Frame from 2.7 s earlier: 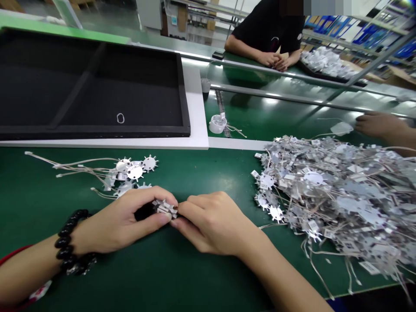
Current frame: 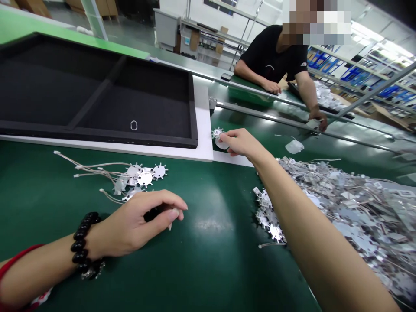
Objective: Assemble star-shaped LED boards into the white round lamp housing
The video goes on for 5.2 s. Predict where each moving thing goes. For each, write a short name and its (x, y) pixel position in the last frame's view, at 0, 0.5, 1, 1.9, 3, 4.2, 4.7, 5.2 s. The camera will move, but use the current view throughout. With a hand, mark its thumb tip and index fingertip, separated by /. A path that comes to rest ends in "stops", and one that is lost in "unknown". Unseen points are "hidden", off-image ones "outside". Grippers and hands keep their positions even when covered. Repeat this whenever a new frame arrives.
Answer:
star-shaped LED board: (218, 133) (219, 129) (194, 196) (202, 174) (233, 160) hidden hidden (223, 168)
white round lamp housing: (222, 142) (224, 138) (185, 177) (174, 182) (183, 203) hidden hidden hidden
white round lamp housing: (294, 146) (294, 146) (294, 146) (294, 146) (294, 146) hidden hidden (210, 201)
left hand: (174, 210)/(187, 213) (175, 209)/(187, 212) (173, 184)/(183, 166) (175, 185)/(181, 171) (181, 209)/(184, 190) unknown
right hand: (221, 137)/(219, 144) (222, 132)/(219, 140) (194, 199)/(190, 220) (205, 178)/(197, 191) (238, 165)/(227, 182) unknown

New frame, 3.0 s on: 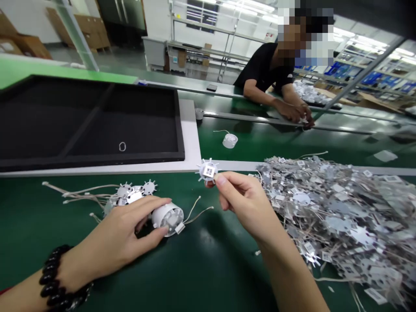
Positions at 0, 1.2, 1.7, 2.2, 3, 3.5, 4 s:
star-shaped LED board: (209, 171) hidden hidden (197, 180) (195, 181) (184, 187) (184, 185)
white round lamp housing: (168, 218) hidden hidden hidden (170, 206) (170, 206) hidden
white round lamp housing: (229, 140) hidden hidden (184, 214) (180, 262) (171, 279) (162, 234)

